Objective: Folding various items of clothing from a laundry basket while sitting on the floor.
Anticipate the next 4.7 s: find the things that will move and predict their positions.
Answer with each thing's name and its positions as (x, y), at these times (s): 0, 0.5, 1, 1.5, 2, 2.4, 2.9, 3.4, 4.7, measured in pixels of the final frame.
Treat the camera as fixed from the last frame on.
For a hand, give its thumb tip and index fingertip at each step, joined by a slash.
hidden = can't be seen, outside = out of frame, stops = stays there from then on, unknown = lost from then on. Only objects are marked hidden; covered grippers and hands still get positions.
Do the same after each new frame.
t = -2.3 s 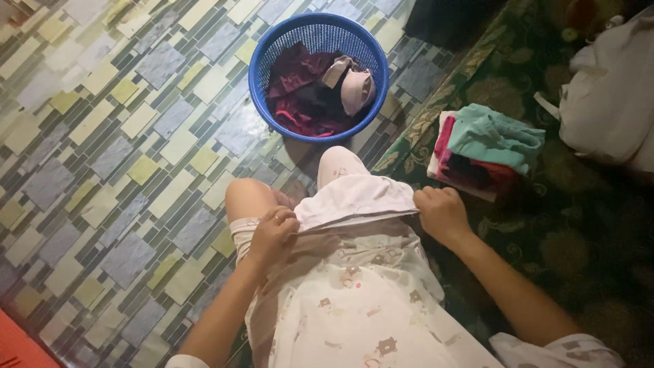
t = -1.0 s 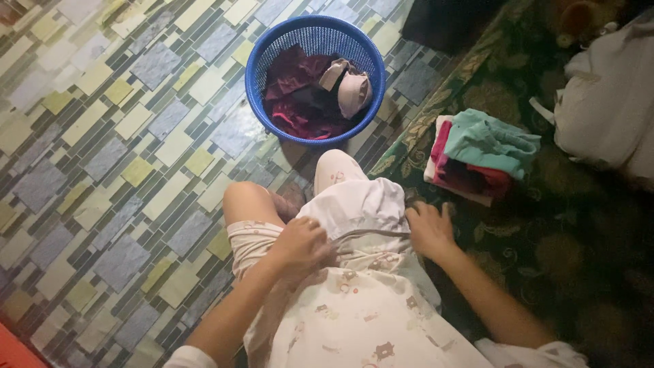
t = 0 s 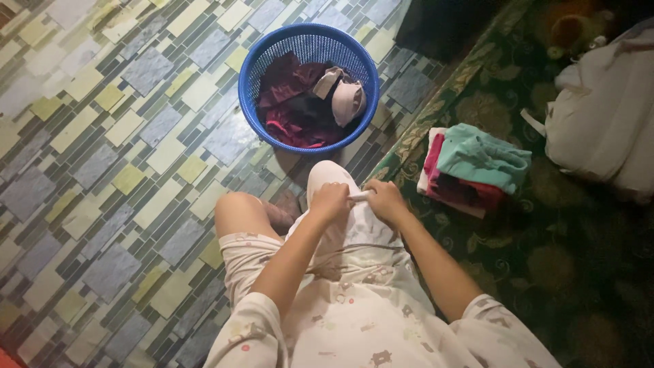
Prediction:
white underwear: (362, 217) (371, 208) (333, 186) (325, 162) (335, 180) (350, 243) (350, 217) (360, 213) (477, 163)
left hand: (352, 203)/(344, 197) (346, 206)/(336, 201) (338, 175)/(343, 172) (310, 165)/(310, 148) (310, 203)/(304, 191) (326, 284)/(327, 275) (330, 190)/(323, 182) (346, 186)/(335, 187) (451, 185)/(441, 175)
right hand: (371, 193)/(365, 187) (344, 228)/(349, 199) (371, 199)/(380, 184) (350, 168)/(358, 123) (364, 204)/(362, 188) (369, 282)/(374, 265) (365, 203)/(389, 190) (372, 204)/(382, 202) (475, 142)/(484, 119)

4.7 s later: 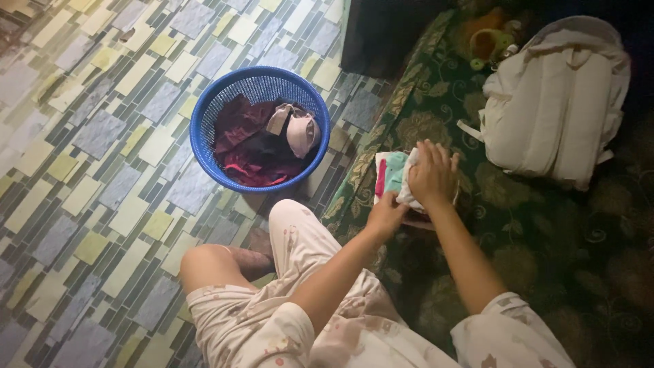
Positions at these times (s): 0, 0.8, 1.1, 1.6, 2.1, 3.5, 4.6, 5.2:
pale pink bra: (299, 133) (299, 133) (299, 133) (299, 133) (292, 144) (251, 199) (269, 214) (232, 172)
left hand: (406, 205)/(397, 195) (342, 181)/(340, 176) (297, 182)/(294, 175) (291, 178)/(290, 174) (285, 177)/(282, 169) (219, 184)/(218, 173) (254, 247)/(252, 192) (226, 199)/(214, 166)
right hand: (417, 163)/(422, 141) (337, 175)/(332, 155) (303, 177)/(302, 168) (297, 173)/(305, 159) (288, 155)/(294, 155) (247, 201)/(253, 204) (259, 179)/(257, 182) (243, 180)/(273, 128)

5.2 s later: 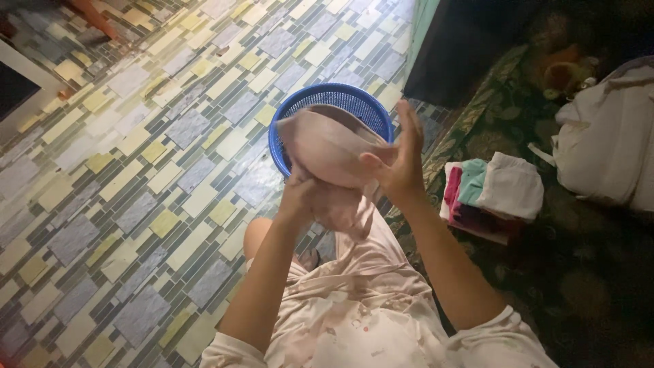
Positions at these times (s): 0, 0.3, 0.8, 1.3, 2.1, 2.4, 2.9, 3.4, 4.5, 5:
pale pink bra: (332, 155) (313, 148) (293, 165) (317, 184) (327, 194) (342, 199) (348, 204) (348, 204) (368, 207) (365, 196)
left hand: (322, 180)/(314, 149) (296, 158)/(310, 148) (282, 170)/(270, 150) (301, 204)/(289, 186) (299, 187)/(317, 169) (309, 188)/(333, 179) (337, 212)/(333, 209) (321, 203)/(337, 193) (352, 203)/(368, 201) (354, 207)/(358, 196)
right hand: (357, 158)/(398, 109) (324, 213)/(329, 166) (333, 222)/(326, 198) (379, 197)/(352, 191) (367, 209)/(371, 187) (365, 208)/(372, 196) (372, 209)/(372, 181) (344, 243)/(348, 206) (361, 213)/(378, 203) (428, 207)/(443, 182)

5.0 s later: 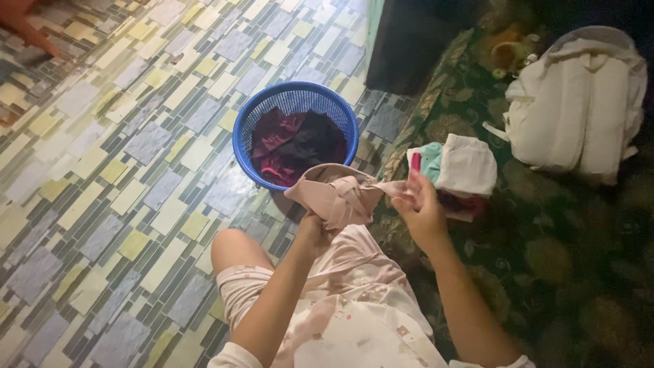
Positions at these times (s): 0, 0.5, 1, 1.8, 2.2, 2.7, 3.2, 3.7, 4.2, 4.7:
pale pink bra: (335, 195) (374, 213) (436, 261) (523, 228) (496, 227) stops
maroon garment: (275, 131) (275, 131) (275, 131) (275, 131) (275, 131) (275, 131) (275, 131) (267, 125) (270, 144) (247, 267)
left hand: (328, 206)/(331, 195) (361, 219)/(370, 217) (410, 260)/(420, 258) (466, 255)/(466, 237) (409, 222)/(416, 210) (309, 194)/(310, 181) (290, 177)/(286, 172) (273, 155)/(260, 139) (267, 174)/(262, 168) (248, 254)/(261, 239)
right hand: (395, 199)/(408, 173) (398, 221)/(407, 197) (443, 279)/(454, 260) (502, 243)/(539, 228) (422, 228)/(420, 217) (309, 192)/(299, 183) (288, 161)/(290, 152) (275, 133)/(277, 128) (270, 170)/(269, 164) (266, 222)/(258, 212)

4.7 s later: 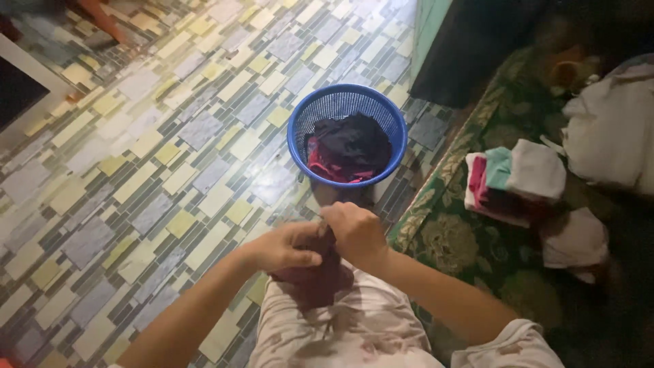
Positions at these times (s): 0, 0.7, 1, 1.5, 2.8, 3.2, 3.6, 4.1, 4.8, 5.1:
maroon garment: (315, 274) (319, 237) (321, 181) (331, 273) (328, 207) (310, 215) (330, 284) (327, 248) (321, 247) (311, 218)
left hand: (318, 261)/(329, 244) (262, 210)/(263, 205) (234, 203)/(230, 200) (261, 296)/(263, 289) (172, 201)/(173, 194) (167, 270)/(177, 245) outside/(220, 359) (238, 254)/(228, 256) (222, 266)/(220, 269) (173, 225)/(170, 218)
right hand: (333, 226)/(326, 215) (364, 177)/(360, 171) (393, 181)/(388, 175) (424, 289)/(421, 273) (475, 135)/(469, 132) (479, 213)/(465, 194) (464, 318)/(464, 307) (416, 224)/(411, 213) (414, 236)/(416, 214) (436, 188)/(432, 176)

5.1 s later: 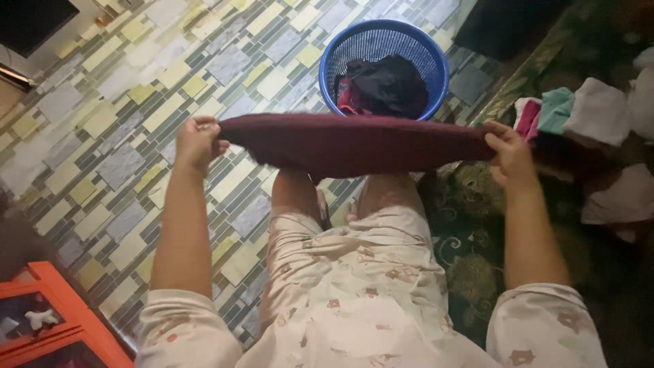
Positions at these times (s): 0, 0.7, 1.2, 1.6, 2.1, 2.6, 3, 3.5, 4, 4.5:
maroon garment: (349, 144) (348, 193) (355, 205) (355, 197) (360, 218) (356, 220) (359, 226) (364, 223) (361, 220) (360, 216)
left hand: (216, 126)/(213, 121) (238, 228)/(230, 217) (327, 221)/(322, 200) (319, 183)/(308, 166) (294, 164)/(292, 170) (275, 203)/(274, 198) (280, 192)/(271, 195) (278, 182)/(280, 180) (296, 213)/(296, 202) (277, 226)/(284, 213)
right hand: (486, 135)/(485, 122) (470, 214)/(462, 207) (371, 228)/(376, 203) (386, 175)/(397, 153) (379, 164)/(377, 164) (396, 195)/(391, 185) (366, 200)/(358, 187) (340, 187)/(336, 181) (320, 209)/(311, 200) (322, 209)/(308, 196)

